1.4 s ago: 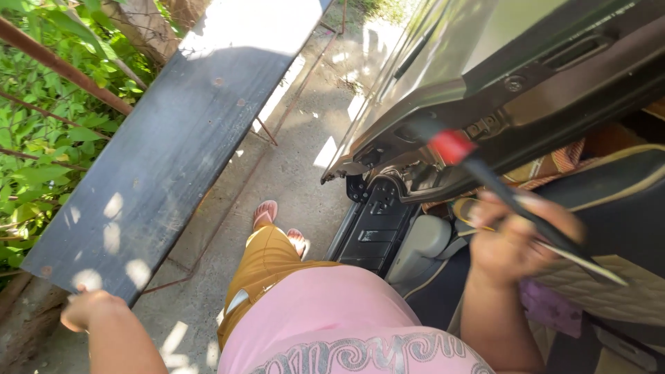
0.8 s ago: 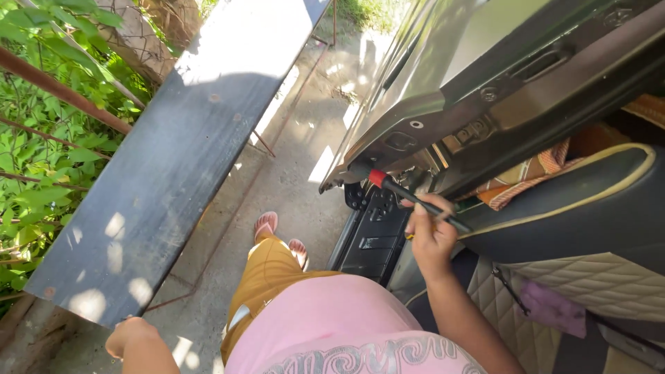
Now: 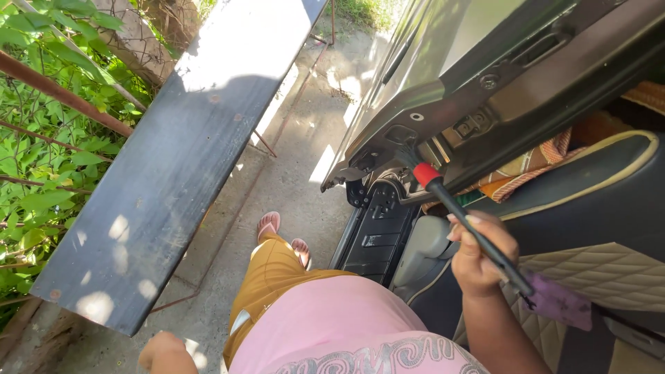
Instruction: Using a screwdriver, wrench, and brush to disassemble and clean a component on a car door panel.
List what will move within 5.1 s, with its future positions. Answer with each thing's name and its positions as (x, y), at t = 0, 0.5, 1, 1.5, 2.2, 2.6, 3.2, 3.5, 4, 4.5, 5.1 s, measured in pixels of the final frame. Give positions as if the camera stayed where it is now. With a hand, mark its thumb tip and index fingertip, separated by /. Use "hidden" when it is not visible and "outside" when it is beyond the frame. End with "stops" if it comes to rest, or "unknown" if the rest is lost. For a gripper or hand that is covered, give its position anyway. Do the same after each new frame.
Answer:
black detailing brush with red collar: (451, 206) (437, 191) (406, 183) (391, 194) (349, 183) (394, 180) (422, 180) (545, 191) outside (631, 107) (584, 178)
yellow and black screwdriver: (503, 283) (495, 266) (403, 241) (382, 260) (344, 203) (391, 225) (489, 232) (547, 236) (640, 255) (614, 230) (598, 242)
left hand: (162, 370)/(164, 364) (162, 364)/(166, 367) (161, 357)/(167, 346) (177, 353)/(175, 349) (179, 340)/(171, 327) (176, 349)/(172, 332) (173, 334)/(182, 317) (177, 340)/(177, 317) (162, 330)/(161, 325) (172, 343)/(167, 335) (173, 336)/(168, 326)
right hand: (468, 231)/(475, 221) (446, 221)/(452, 210) (400, 213)/(402, 204) (385, 225)/(387, 214) (355, 176)/(349, 176) (390, 195)/(390, 182) (451, 195)/(446, 185) (569, 241)/(573, 222) outside/(637, 219) (663, 254)/(592, 219) (643, 265)/(601, 220)

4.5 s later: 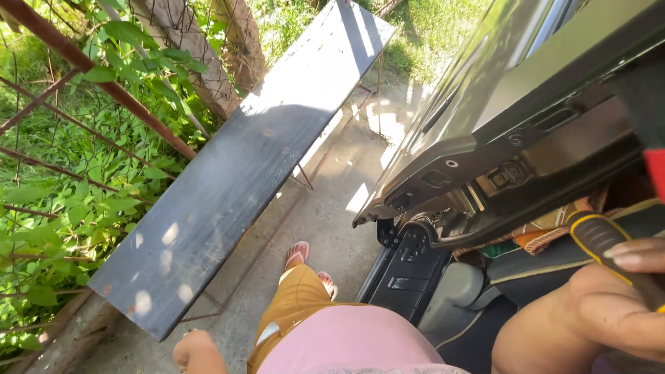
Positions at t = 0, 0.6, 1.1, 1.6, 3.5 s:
black detailing brush with red collar: (657, 171) (608, 230) (505, 241) (630, 239) (476, 241)
yellow and black screwdriver: (646, 287) (623, 292) (522, 276) (626, 293) (489, 286)
left hand: (196, 353)/(192, 344) (198, 345)/(195, 335) (206, 343)/(199, 340) (202, 350)/(197, 330) (215, 340)/(212, 340)
right hand: outside/(624, 275) (664, 315)/(628, 273) (541, 268)/(546, 262) outside/(648, 289) (496, 240)/(494, 237)

